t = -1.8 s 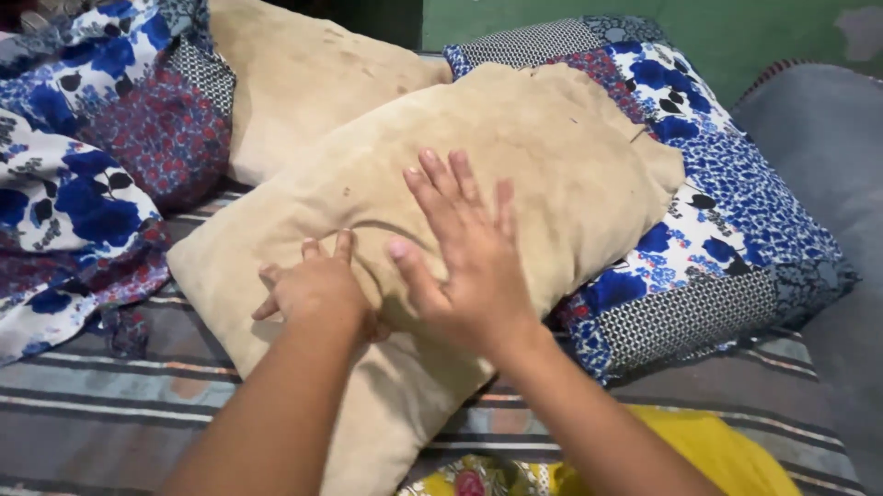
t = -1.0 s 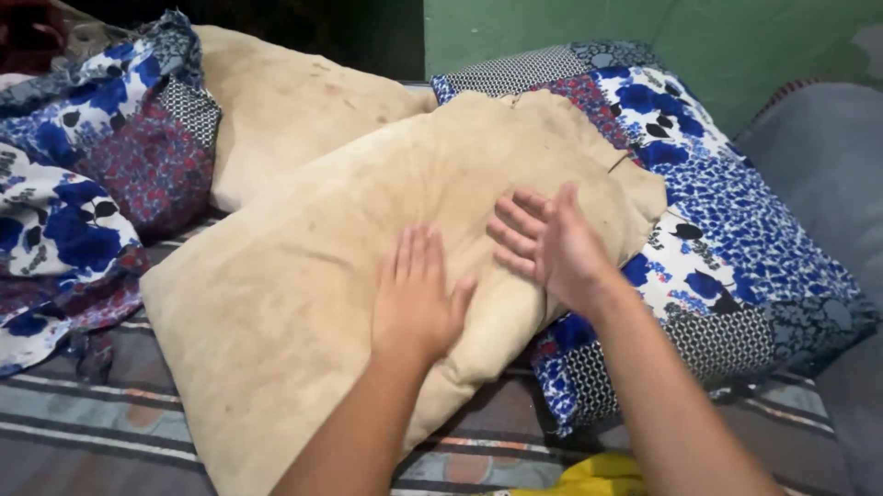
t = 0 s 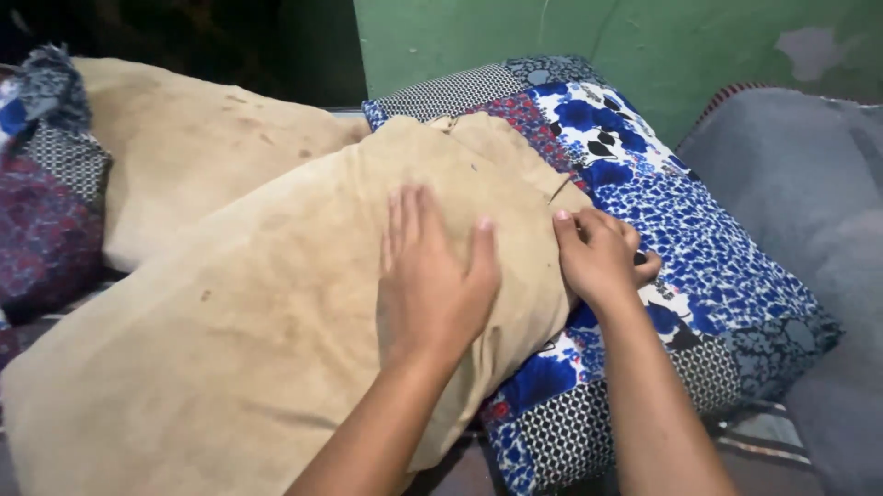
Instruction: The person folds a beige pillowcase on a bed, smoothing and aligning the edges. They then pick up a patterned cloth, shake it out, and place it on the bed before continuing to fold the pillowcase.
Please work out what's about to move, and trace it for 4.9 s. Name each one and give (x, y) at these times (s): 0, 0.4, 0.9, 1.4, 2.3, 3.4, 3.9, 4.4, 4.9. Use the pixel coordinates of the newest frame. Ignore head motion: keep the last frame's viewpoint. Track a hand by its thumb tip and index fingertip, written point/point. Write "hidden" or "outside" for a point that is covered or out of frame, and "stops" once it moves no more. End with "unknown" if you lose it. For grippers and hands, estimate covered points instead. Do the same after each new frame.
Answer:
beige pillow: (317, 317) (316, 322) (312, 332) (293, 329) (328, 326) (317, 316) (370, 307) (360, 303) (339, 309)
left hand: (486, 225)/(418, 186) (565, 283)/(519, 214) (558, 291)/(523, 219) (404, 405)/(344, 314) (222, 401)/(195, 349) (151, 337)/(78, 372) (115, 337)/(97, 379) (94, 342)/(113, 363) (135, 342)/(91, 384)
right hand: (560, 220)/(565, 228) (581, 268)/(581, 258) (555, 274)/(574, 260) (433, 383)/(501, 311) (153, 362)/(208, 284) (95, 310)/(117, 238) outside/(44, 165) outside/(1, 190) (31, 226)/(34, 264)

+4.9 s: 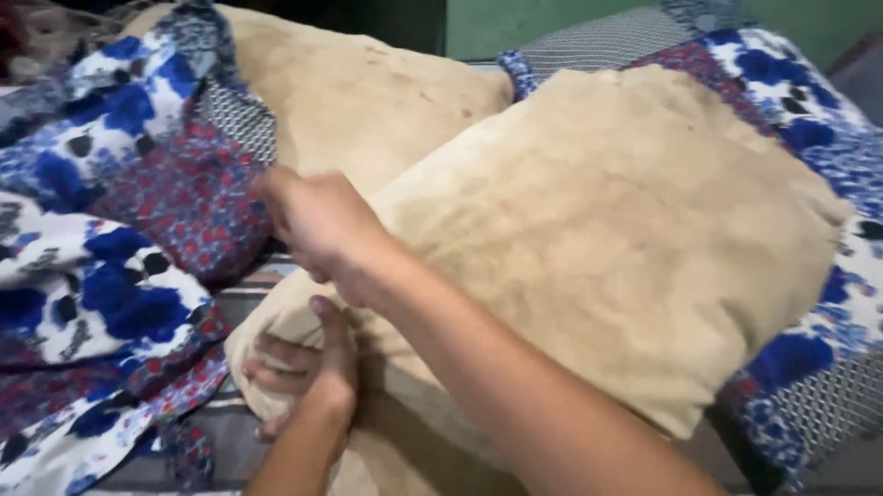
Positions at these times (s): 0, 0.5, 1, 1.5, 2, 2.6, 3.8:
beige pillow: (545, 269) (551, 263) (549, 274) (528, 313) (534, 343) (509, 318) (532, 310)
left hand: (322, 302)/(266, 342) (330, 313)/(275, 312) (328, 288)/(261, 327) (280, 370)/(280, 342) (268, 335)/(295, 321) (247, 345)/(260, 355) (258, 349)/(255, 356)
right hand: (269, 183)/(285, 225) (265, 215)/(317, 226) (356, 267)/(394, 276) (405, 382)/(428, 417) (395, 399)/(433, 427) (342, 379)/(387, 392) (277, 317)/(291, 315)

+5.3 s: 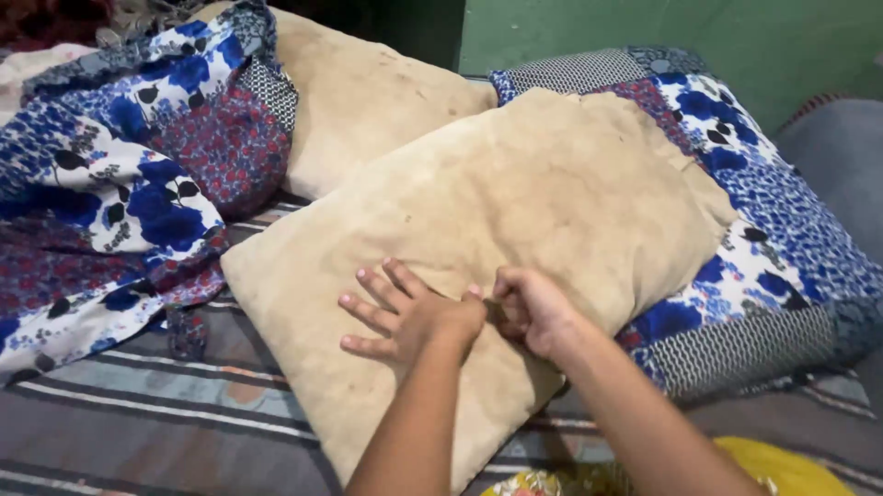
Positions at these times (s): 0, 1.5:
beige pillow: (476, 262) (480, 235)
left hand: (481, 286)/(383, 261) (547, 140)/(487, 104)
right hand: (499, 283)/(526, 289) (587, 176)/(621, 148)

